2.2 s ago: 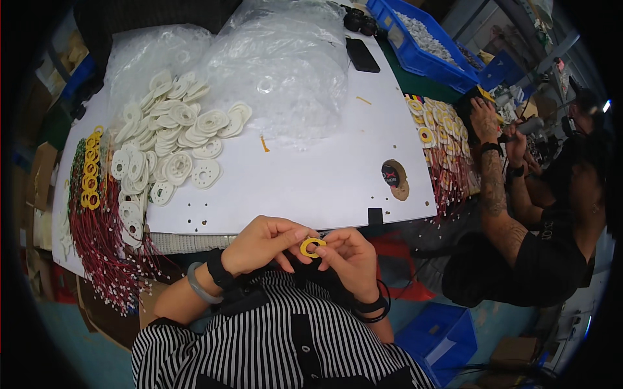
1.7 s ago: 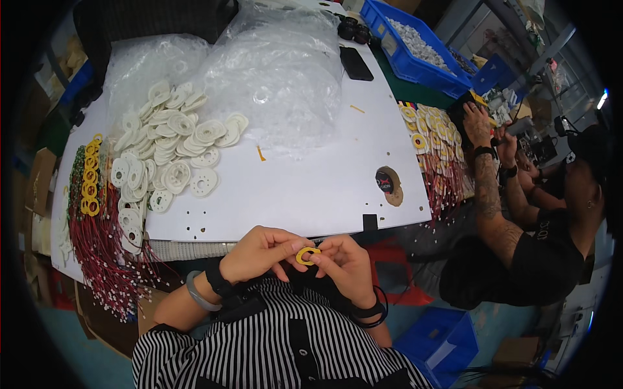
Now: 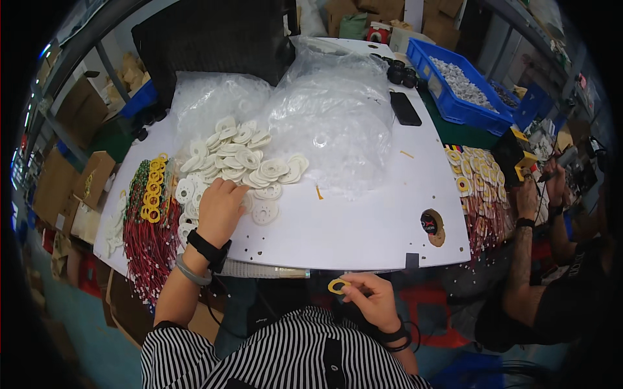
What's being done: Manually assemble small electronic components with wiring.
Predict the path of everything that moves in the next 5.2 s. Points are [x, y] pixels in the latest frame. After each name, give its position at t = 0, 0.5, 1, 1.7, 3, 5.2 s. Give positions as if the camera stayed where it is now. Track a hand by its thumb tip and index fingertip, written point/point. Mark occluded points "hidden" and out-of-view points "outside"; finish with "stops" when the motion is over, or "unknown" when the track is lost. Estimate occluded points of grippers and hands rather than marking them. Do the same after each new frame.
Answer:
yellow ring board with red wire: [339, 286] [342, 277] [352, 275] [354, 277] [460, 192] hidden
white plastic disc housing: [240, 200] [335, 255] [350, 266] [355, 271] [467, 191] hidden
left hand: [241, 209]/[244, 189] [323, 251]/[330, 240] [338, 269]/[350, 257] [341, 278]/[354, 264] [462, 189]/[460, 186] [163, 189]/[153, 186]
right hand: [346, 289]/[343, 278] [348, 282]/[348, 267] [358, 281]/[360, 266] [360, 281]/[368, 272] [441, 281]/[441, 273] [331, 296]/[330, 286]

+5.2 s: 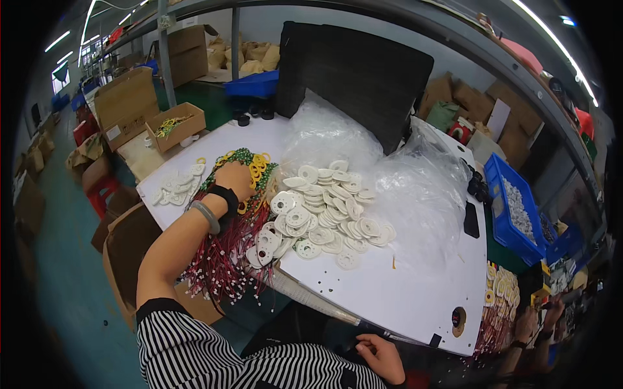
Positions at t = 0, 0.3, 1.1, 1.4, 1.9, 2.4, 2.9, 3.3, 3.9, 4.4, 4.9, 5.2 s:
strip of yellow ring boards with red wires: hidden hidden [174, 173] [173, 171] [95, 273] [379, 356] [458, 382] [435, 383] [421, 362] [401, 354] [385, 337] [383, 340]
left hand: [251, 186]/[241, 176] [244, 182]/[243, 183] [179, 199]/[180, 186] [178, 194]/[181, 187] [146, 288]/[149, 283] [344, 357]/[348, 344] [349, 340]/[355, 327] [404, 250]/[405, 232] [391, 279]/[413, 253] [386, 293]/[399, 285] [384, 286]/[395, 284] [385, 288]/[401, 286]
right hand: [360, 346]/[361, 338] [360, 348]/[359, 340] [350, 351]/[350, 342] [347, 352]/[345, 344] [343, 354]/[343, 346] [377, 361]/[365, 341] [488, 385]/[478, 373] [435, 379]/[431, 372] [425, 358]/[418, 353] [405, 349]/[398, 344] [386, 341]/[377, 336] [387, 341]/[378, 337]

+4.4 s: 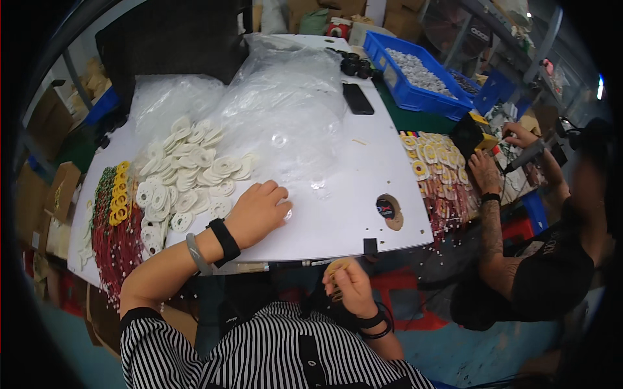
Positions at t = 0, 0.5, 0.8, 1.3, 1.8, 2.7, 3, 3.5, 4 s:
strip of yellow ring boards with red wires: [337, 278] [310, 267] [310, 271] [314, 266] [307, 267] stops
clear plastic ring lens: [285, 211] [283, 211] [282, 211] [301, 252] [305, 264] [307, 265] [308, 265] [305, 268] [303, 268]
left hand: [281, 221]/[290, 207] [277, 216]/[288, 206] [269, 219]/[284, 208] [289, 250]/[298, 233] [291, 265]/[303, 250] [293, 266]/[306, 252] [292, 265]/[306, 252] [295, 271]/[305, 257] [292, 269]/[303, 257]
right hand: [338, 271]/[328, 268] [312, 271]/[303, 269] [313, 271]/[303, 271] [318, 267]/[323, 250] [313, 268]/[316, 257] [312, 270]/[319, 261] [313, 271]/[321, 262] [310, 273]/[318, 264] [310, 271]/[315, 264]

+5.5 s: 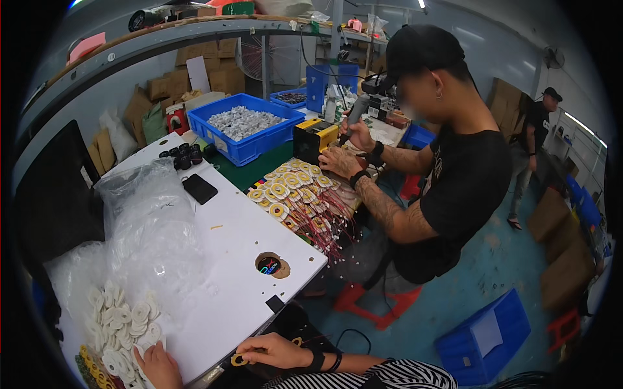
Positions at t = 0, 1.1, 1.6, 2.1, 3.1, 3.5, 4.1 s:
strip of yellow ring boards with red wires: [241, 359] [251, 353] [245, 357] [250, 356] [249, 358] [248, 359] [268, 335]
white plastic disc housing: [156, 344] [232, 353] [230, 355] [236, 355] [236, 357] [238, 355] [255, 328]
left hand: [171, 356]/[161, 344] [227, 352]/[234, 345] [229, 352]/[234, 347] [229, 350]/[239, 345] [236, 355]/[240, 347] [238, 359]/[236, 349] [261, 334]/[255, 328]
right hand: [246, 356]/[238, 352] [255, 352]/[247, 345] [252, 355]/[244, 348] [255, 355]/[250, 347] [256, 355]/[253, 346] [255, 359]/[253, 349] [272, 342]/[270, 340]

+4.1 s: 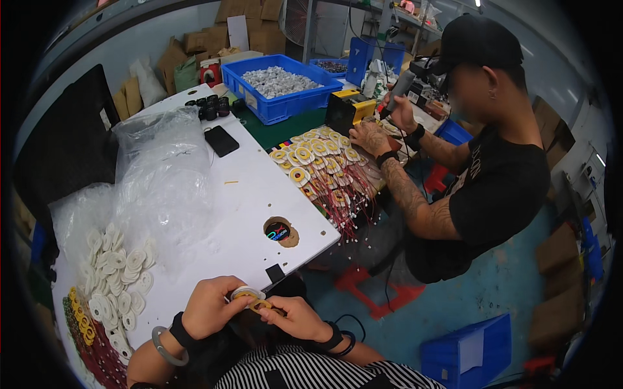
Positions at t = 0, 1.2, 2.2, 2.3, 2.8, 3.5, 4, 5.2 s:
strip of yellow ring boards with red wires: [261, 304] [389, 277] [347, 292] [323, 305] [266, 318] [254, 326] [258, 325] [252, 319]
white plastic disc housing: [248, 295] [328, 136] hidden hidden hidden hidden hidden hidden
left hand: [253, 302]/[248, 294] [333, 133]/[326, 134] [305, 136]/[302, 136] [240, 211]/[245, 197] [120, 323]/[119, 317] [170, 294]/[168, 279] [156, 269]/[154, 266] [197, 300]/[190, 289]
right hand: [263, 312]/[261, 309] [398, 278]/[389, 277] [347, 297]/[341, 294] [325, 310]/[320, 306] [269, 321]/[266, 319] [255, 331]/[251, 326] [261, 327]/[257, 324] [252, 319]/[243, 317]

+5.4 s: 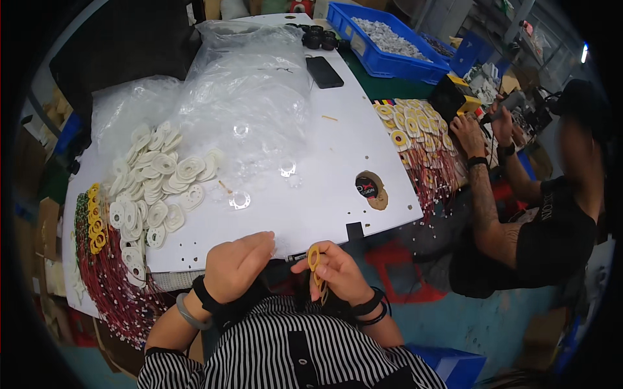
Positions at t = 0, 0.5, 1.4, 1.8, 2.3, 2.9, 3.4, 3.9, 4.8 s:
strip of yellow ring boards with red wires: [316, 271] [305, 277] [299, 274] [296, 275] [296, 272] [286, 269] [304, 266] [299, 274] [295, 277]
clear plastic ring lens: [280, 245] [287, 266] [286, 264] [292, 273] [292, 270] [282, 267] [300, 265] [294, 272] [290, 276]
left hand: [266, 254]/[270, 240] [276, 271]/[280, 259] [272, 266]/[282, 258] [278, 269]/[289, 262] [283, 272]/[289, 263] [267, 264]/[278, 258] [285, 263]/[295, 255] [279, 270]/[291, 262] [275, 270]/[289, 263]
right hand: [317, 265]/[306, 255] [304, 272]/[296, 262] [302, 279]/[299, 259] [301, 279]/[299, 261] [298, 278]/[295, 262] [288, 274]/[284, 260] [308, 272]/[303, 256] [302, 277]/[298, 259] [300, 281]/[297, 264]

